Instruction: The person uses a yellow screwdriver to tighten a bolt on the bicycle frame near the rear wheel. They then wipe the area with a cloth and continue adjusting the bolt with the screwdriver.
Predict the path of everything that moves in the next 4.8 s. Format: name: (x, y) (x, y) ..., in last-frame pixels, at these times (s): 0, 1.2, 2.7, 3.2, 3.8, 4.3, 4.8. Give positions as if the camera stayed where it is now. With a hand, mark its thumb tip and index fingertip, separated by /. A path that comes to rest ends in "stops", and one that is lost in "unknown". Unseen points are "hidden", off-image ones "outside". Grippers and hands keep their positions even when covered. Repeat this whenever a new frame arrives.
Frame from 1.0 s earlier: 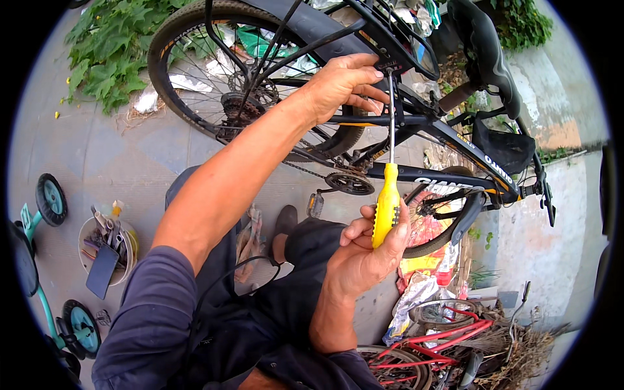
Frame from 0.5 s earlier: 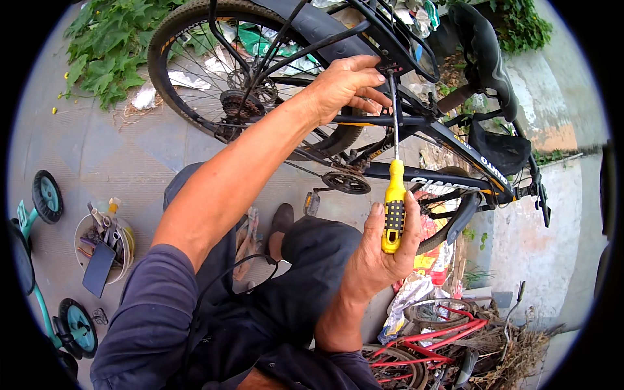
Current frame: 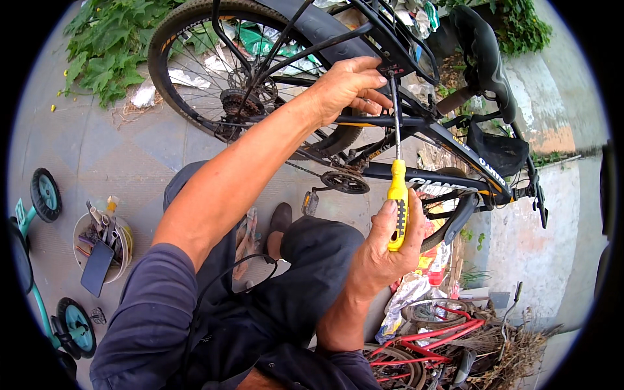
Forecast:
right hand: (384, 205)/(411, 194) (383, 204)/(413, 186) (408, 195)/(396, 176) (406, 191)/(394, 174) (416, 189)/(397, 176) (420, 204)/(398, 188) (416, 199)/(392, 183)

